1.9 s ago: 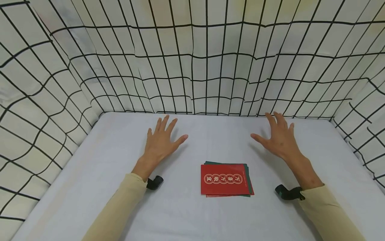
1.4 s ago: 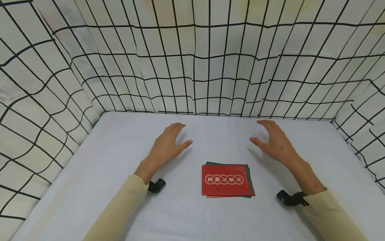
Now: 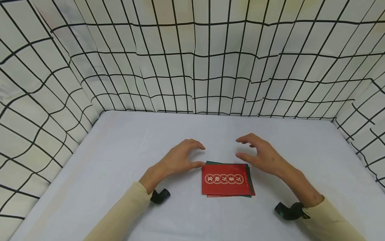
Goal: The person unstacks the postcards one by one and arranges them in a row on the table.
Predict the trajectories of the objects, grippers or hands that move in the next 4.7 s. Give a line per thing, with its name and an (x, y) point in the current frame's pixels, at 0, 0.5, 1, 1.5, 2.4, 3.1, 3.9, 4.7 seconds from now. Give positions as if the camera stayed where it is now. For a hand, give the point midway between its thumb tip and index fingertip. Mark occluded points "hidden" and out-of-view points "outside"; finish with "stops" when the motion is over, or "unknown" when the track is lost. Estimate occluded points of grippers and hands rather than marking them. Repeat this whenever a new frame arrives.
red postcard with white circle pattern: (224, 179) (224, 179) (224, 179) (224, 180) (224, 178) (224, 175) (222, 166) (217, 154)
left hand: (197, 157) (200, 166) (203, 173) (204, 177) (204, 178) (206, 176) (204, 167) (197, 155)
right hand: (229, 149) (225, 158) (222, 171) (219, 178) (218, 181) (218, 178) (219, 171) (220, 157)

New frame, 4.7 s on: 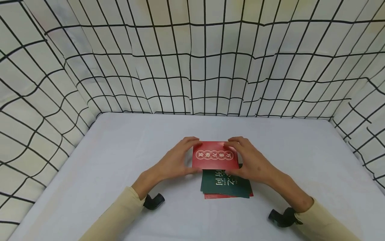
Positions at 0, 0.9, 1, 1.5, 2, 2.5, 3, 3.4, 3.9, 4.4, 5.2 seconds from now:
red postcard with white circle pattern: (215, 155) (210, 143) (210, 143) (207, 142) (203, 140) (199, 138) (194, 137) (191, 137) (186, 135) (183, 133) (175, 133)
left hand: (194, 156) (188, 145) (187, 145) (184, 142) (179, 140) (173, 140) (169, 139) (167, 139) (163, 139) (158, 137) (150, 136)
right hand: (218, 158) (220, 145) (221, 144) (218, 139) (215, 137) (211, 135) (205, 136) (202, 138) (197, 139) (194, 138) (188, 139)

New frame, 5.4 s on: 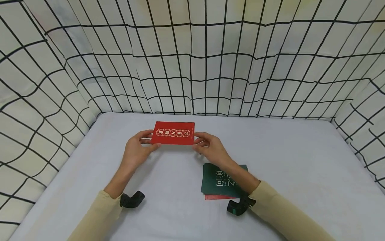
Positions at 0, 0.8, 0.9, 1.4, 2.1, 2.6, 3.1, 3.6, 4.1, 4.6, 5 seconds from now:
red postcard with white circle pattern: (173, 133) (162, 132) (160, 132) (154, 132) (148, 131) (144, 132) (140, 133) (136, 133) (133, 133) (130, 133) (127, 134)
left hand: (148, 137) (137, 137) (136, 137) (131, 136) (124, 136) (120, 136) (117, 137) (113, 138) (110, 138) (107, 138) (104, 139)
right hand: (186, 140) (174, 141) (172, 141) (165, 143) (157, 145) (152, 145) (147, 145) (143, 146) (139, 146) (135, 147) (132, 148)

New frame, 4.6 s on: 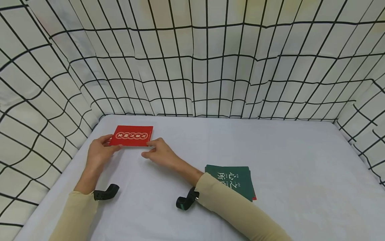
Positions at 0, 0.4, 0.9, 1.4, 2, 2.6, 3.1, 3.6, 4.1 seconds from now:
left hand: (109, 139) (106, 140) (106, 142) (106, 143) (111, 140) (122, 136) (133, 136) (142, 138) (156, 140)
right hand: (137, 149) (134, 150) (133, 150) (132, 152) (136, 151) (147, 146) (153, 143) (163, 141) (173, 140)

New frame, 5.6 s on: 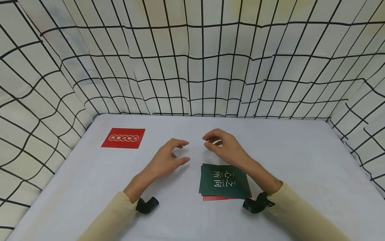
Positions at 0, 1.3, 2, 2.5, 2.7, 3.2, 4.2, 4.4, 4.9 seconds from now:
green postcard with four large white characters: (224, 179) (224, 179) (224, 179) (224, 179) (223, 179) (223, 179) (223, 180) (224, 178) (222, 172)
left hand: (181, 151) (198, 167) (202, 175) (203, 178) (203, 179) (203, 180) (203, 179) (204, 179) (203, 173)
right hand: (197, 142) (213, 153) (216, 162) (218, 171) (218, 174) (219, 178) (220, 182) (220, 180) (218, 173)

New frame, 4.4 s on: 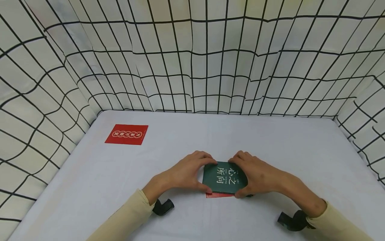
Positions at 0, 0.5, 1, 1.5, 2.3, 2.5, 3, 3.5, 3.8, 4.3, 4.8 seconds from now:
green postcard with four large white characters: (227, 177) (225, 170) (221, 162) (220, 158) (216, 148) (215, 147) (211, 144) (210, 142) (208, 141) (203, 137) (198, 135)
left hand: (207, 177) (206, 171) (202, 164) (200, 158) (194, 148) (193, 147) (189, 145) (187, 143) (185, 142) (180, 138) (175, 137)
right hand: (223, 178) (221, 171) (219, 165) (223, 161) (221, 151) (220, 151) (220, 145) (220, 139) (218, 138) (215, 134) (210, 135)

